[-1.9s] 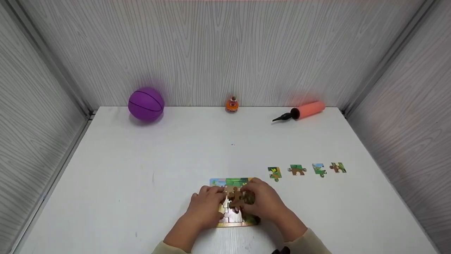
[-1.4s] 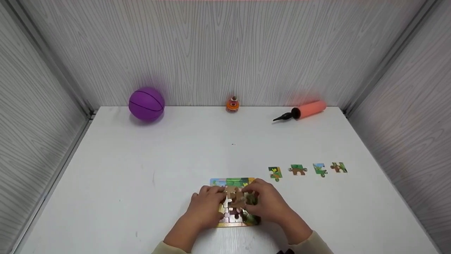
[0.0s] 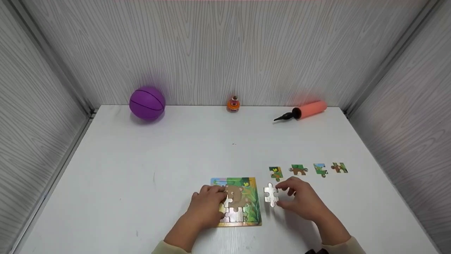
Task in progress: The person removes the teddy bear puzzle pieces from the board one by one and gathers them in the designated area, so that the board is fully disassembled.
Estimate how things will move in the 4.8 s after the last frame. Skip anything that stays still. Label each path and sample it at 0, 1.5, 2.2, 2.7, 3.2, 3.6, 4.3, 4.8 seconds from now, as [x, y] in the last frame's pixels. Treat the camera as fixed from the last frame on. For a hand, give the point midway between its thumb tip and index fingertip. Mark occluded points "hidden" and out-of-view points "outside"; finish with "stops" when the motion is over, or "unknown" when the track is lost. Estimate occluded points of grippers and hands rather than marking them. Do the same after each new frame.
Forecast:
brown center puzzle piece: [271, 195] [283, 198] stops
left hand: [224, 203] [223, 203] [224, 201] [223, 198] [219, 196] stops
right hand: [272, 192] [282, 196] [283, 196] [278, 191] [244, 196] [228, 201] [224, 196] [223, 197]

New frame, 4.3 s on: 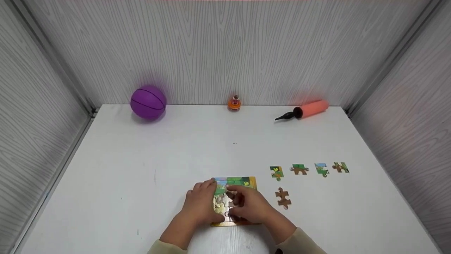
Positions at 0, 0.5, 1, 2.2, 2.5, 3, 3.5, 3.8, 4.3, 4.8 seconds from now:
brown and yellow-green edge puzzle piece: [222, 200] [221, 200] [222, 200] [224, 200] [225, 199] [228, 197] [237, 193] [245, 191] [271, 185] [297, 185]
right hand: [224, 195] [224, 196] [224, 198] [226, 196] [225, 196] [227, 192] [237, 188] [242, 187] [270, 182] [297, 182]

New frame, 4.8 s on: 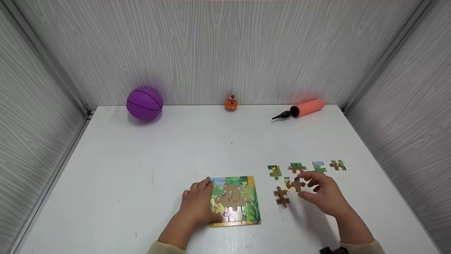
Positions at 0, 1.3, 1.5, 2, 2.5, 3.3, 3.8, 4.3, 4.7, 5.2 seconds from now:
brown and yellow-green edge puzzle piece: [295, 184] [304, 194] stops
right hand: [295, 181] [304, 191] [305, 192] [305, 192] [305, 192] [286, 185] [248, 209] [248, 211] stops

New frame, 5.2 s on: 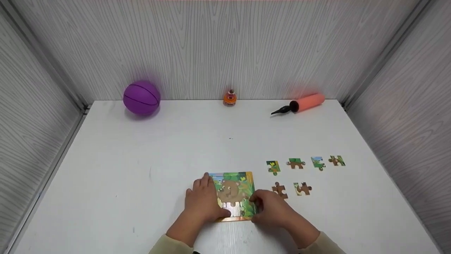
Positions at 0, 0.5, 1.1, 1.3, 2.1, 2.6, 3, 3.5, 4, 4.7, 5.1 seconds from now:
green leafy corner puzzle piece: [248, 208] [247, 208] [248, 207] [248, 207] [258, 206] [274, 198] [300, 191] [326, 190] stops
right hand: [247, 209] [248, 208] [249, 207] [250, 206] [258, 203] [272, 195] [299, 189] [325, 188] stops

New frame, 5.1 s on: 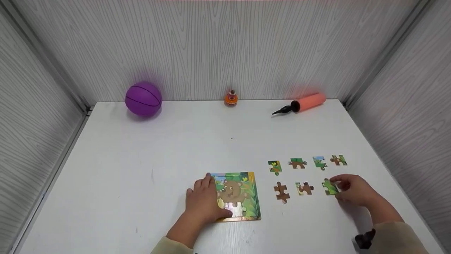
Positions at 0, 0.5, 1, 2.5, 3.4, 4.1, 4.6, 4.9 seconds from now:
pink and brown edge puzzle piece: [236, 210] [236, 210] [236, 210] [235, 210] [237, 209] [261, 200] [290, 187] [315, 179]
right hand: [330, 186] [328, 178] [267, 194] [237, 209] [238, 206] [262, 194] [291, 183] [315, 176]

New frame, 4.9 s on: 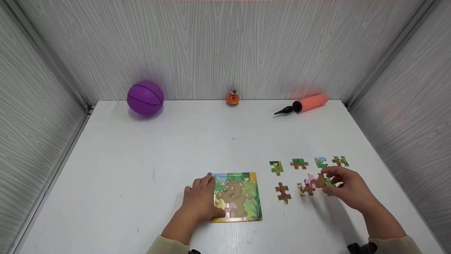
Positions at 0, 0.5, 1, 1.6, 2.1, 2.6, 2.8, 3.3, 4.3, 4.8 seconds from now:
pink and brown edge puzzle piece: [317, 181] [342, 181] [350, 186] stops
right hand: [317, 177] [341, 178] [351, 182] [352, 182] [355, 182] [348, 176] [328, 170] [257, 195] [226, 211] [226, 210]

